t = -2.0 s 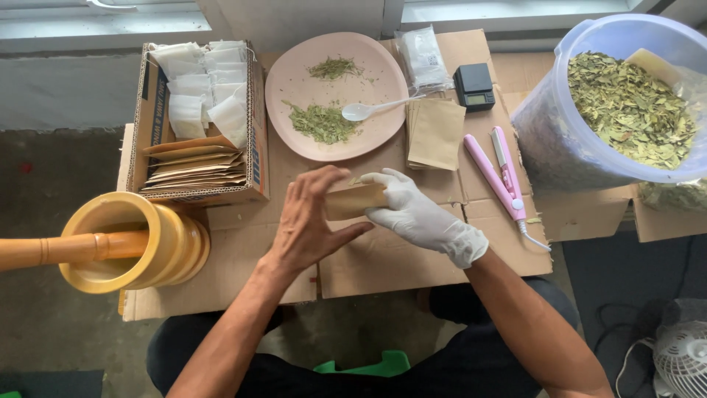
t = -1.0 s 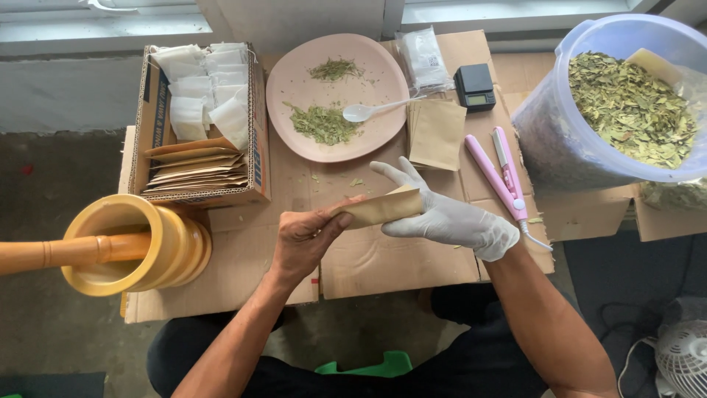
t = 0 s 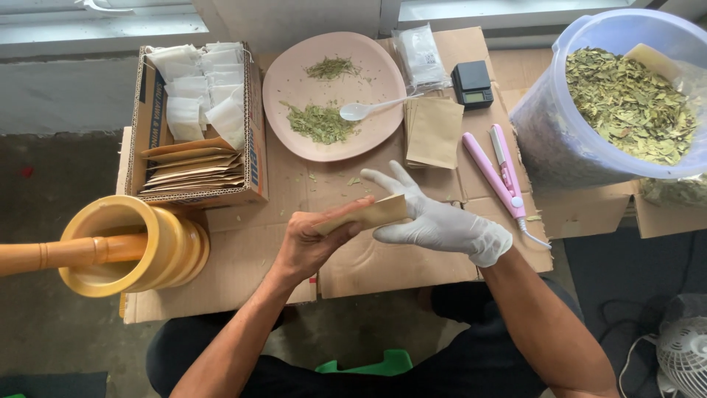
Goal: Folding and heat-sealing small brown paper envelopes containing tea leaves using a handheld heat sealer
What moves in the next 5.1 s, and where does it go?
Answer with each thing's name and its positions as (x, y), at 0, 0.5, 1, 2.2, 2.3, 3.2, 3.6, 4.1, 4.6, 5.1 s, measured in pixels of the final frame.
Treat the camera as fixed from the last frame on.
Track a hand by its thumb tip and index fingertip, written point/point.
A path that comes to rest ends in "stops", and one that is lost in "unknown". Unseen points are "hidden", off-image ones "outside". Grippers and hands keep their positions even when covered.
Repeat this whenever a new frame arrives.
brown paper envelope: (365, 214) (349, 190) (349, 188) (355, 235) (351, 235) (346, 228) (346, 235) (348, 232) (347, 228) (360, 204)
left hand: (365, 225)/(368, 200) (333, 196)/(341, 180) (331, 193)/(344, 192) (341, 210)/(342, 198) (341, 211)/(342, 202) (339, 208)/(339, 198) (336, 202)/(340, 202) (329, 199)/(335, 194) (328, 194)/(331, 186) (354, 215)/(357, 204)
right hand: (376, 239)/(358, 202) (380, 199)/(370, 172) (371, 183)/(376, 184) (361, 207)/(361, 204) (360, 209)/(360, 205) (365, 205)/(365, 205) (363, 204)/(364, 207) (362, 199)/(358, 188) (366, 193)/(362, 177) (382, 185)/(384, 174)

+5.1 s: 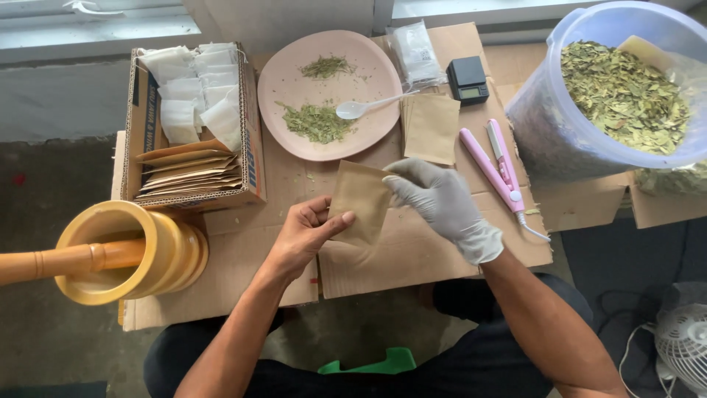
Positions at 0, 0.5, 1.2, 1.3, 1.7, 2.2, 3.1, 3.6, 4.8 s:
brown paper envelope: (360, 202) (351, 194) (341, 187) (341, 188) (355, 204) (359, 206) (360, 207) (358, 207) (357, 211)
pink handheld heat sealer: (497, 168) (494, 159) (435, 157) (416, 170) (393, 183) (389, 186) (386, 188) stops
left hand: (354, 214)/(357, 202) (330, 195)/(342, 190) (307, 191)/(325, 190) (307, 191)/(326, 192) (327, 201)/(344, 205) (341, 198)/(359, 204) (342, 200)/(358, 199) (343, 203)/(355, 201) (332, 202)/(347, 217)
right hand: (382, 183)/(383, 171) (476, 179)/(518, 151) (419, 196)/(423, 137) (406, 206)/(412, 151) (389, 206)/(396, 173) (386, 204)/(391, 179) (387, 201)/(389, 183) stops

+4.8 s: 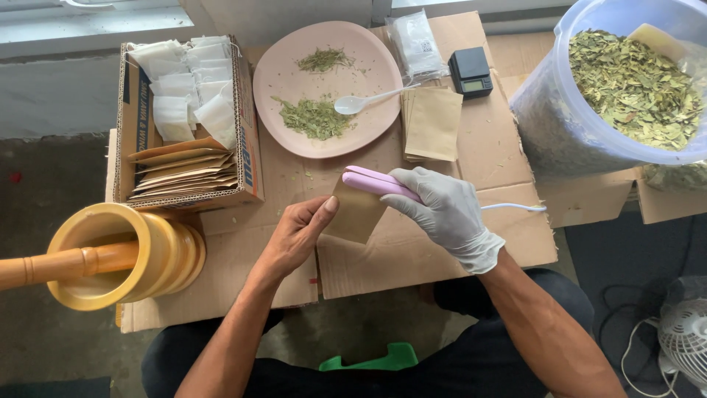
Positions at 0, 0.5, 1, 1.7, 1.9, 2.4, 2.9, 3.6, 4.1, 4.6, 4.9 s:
left hand: (331, 201)/(346, 216) (329, 201)/(345, 207) (329, 201)/(346, 204) (334, 201)/(349, 208) (341, 199)/(356, 203) (338, 202)/(350, 201) (336, 205)/(349, 205) (338, 205)/(350, 202) (335, 201)/(347, 196) (353, 219)/(357, 207) (357, 229)/(360, 208)
right hand: (387, 196)/(389, 179) (388, 199)/(388, 176) (387, 202)/(389, 177) (387, 201)/(388, 183) (386, 201)/(389, 184) (388, 200)/(388, 187) (387, 195)/(388, 196) (387, 199)/(388, 187) (389, 195)/(390, 186) stops

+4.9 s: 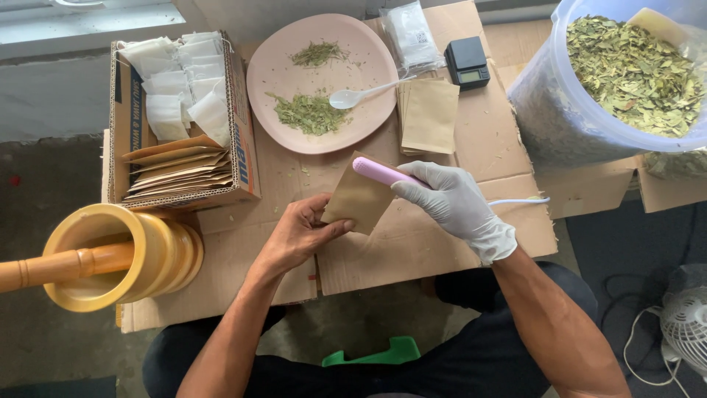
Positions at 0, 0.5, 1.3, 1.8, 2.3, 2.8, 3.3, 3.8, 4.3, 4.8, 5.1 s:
brown paper envelope: (360, 196) (360, 197) (361, 202) (361, 205) (362, 200) (355, 191) (350, 189) (335, 167) (344, 171) (345, 183) (353, 204)
pink handheld heat sealer: (391, 177) (391, 178) (389, 181) (390, 183) (420, 157) (505, 126) (491, 135) (497, 157) stops
left hand: (354, 225)/(357, 203) (357, 224)/(358, 211) (342, 196)/(355, 197) (343, 197)/(355, 199) (340, 197)/(352, 198) (332, 189)/(345, 191) (326, 187)/(341, 184) (307, 183)/(320, 175) (317, 185)/(332, 177) (337, 178)/(343, 148) (317, 179)/(329, 192)
right hand: (389, 187)/(390, 177) (390, 188)/(391, 178) (389, 191)/(390, 181) (389, 192)/(389, 182) (418, 172)/(419, 149) (490, 148)/(519, 124) (476, 157)/(512, 130) (392, 173)/(387, 158) (378, 183)/(376, 178) (377, 184)/(377, 184) (376, 189)/(370, 189)

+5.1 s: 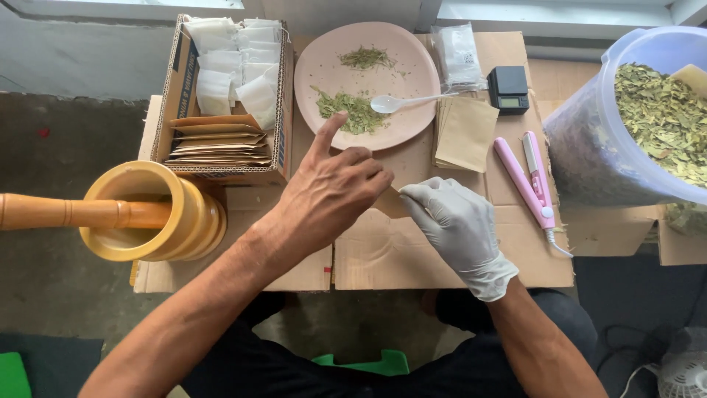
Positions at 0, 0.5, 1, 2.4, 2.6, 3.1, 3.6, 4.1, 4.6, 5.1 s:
brown paper envelope: (389, 201) (270, 80) (223, 101) (225, 119) stops
left hand: (357, 171)/(367, 186) (234, 54)/(240, 52) (183, 78)/(192, 78) (229, 89)/(239, 100) (230, 86)/(236, 91) (265, 124)/(262, 86) (266, 127)/(249, 108) (270, 117)/(247, 94) (252, 103)/(234, 56) (259, 72)/(225, 63)
right hand: (410, 191)/(405, 191) (449, 174)/(446, 161) (449, 173)/(444, 162) (441, 176)/(436, 166) (437, 177)/(434, 165) (432, 179)/(430, 165) (426, 183)/(425, 170) (423, 186)/(422, 172) (421, 190)/(419, 177) (420, 191)/(418, 179)

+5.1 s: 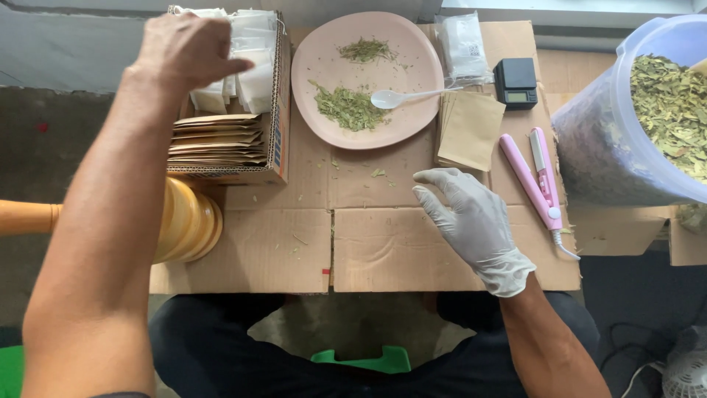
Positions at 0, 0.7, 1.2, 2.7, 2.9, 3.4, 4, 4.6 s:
pink handheld heat sealer: (536, 180) (536, 180) (536, 180) (536, 180) (536, 180) (536, 180) (536, 180) (530, 165)
white tea bag with string: (209, 97) (207, 88) (189, 64) (420, 197) (412, 198) (408, 197) (401, 203) (386, 195)
left hand: (253, 66)/(219, 57) (203, 100)/(195, 74) (189, 53)/(186, 52) (397, 199)/(384, 149) (397, 220)/(388, 189) (409, 248)/(407, 194) (388, 217)/(367, 156) (373, 205)/(354, 154)
right hand: (420, 192)/(419, 179) (421, 193)/(419, 180) (420, 195)/(418, 183) (422, 182)/(425, 174) (417, 184)/(421, 174) (415, 183)/(421, 174) (409, 188)/(414, 182) (521, 175)/(564, 155)

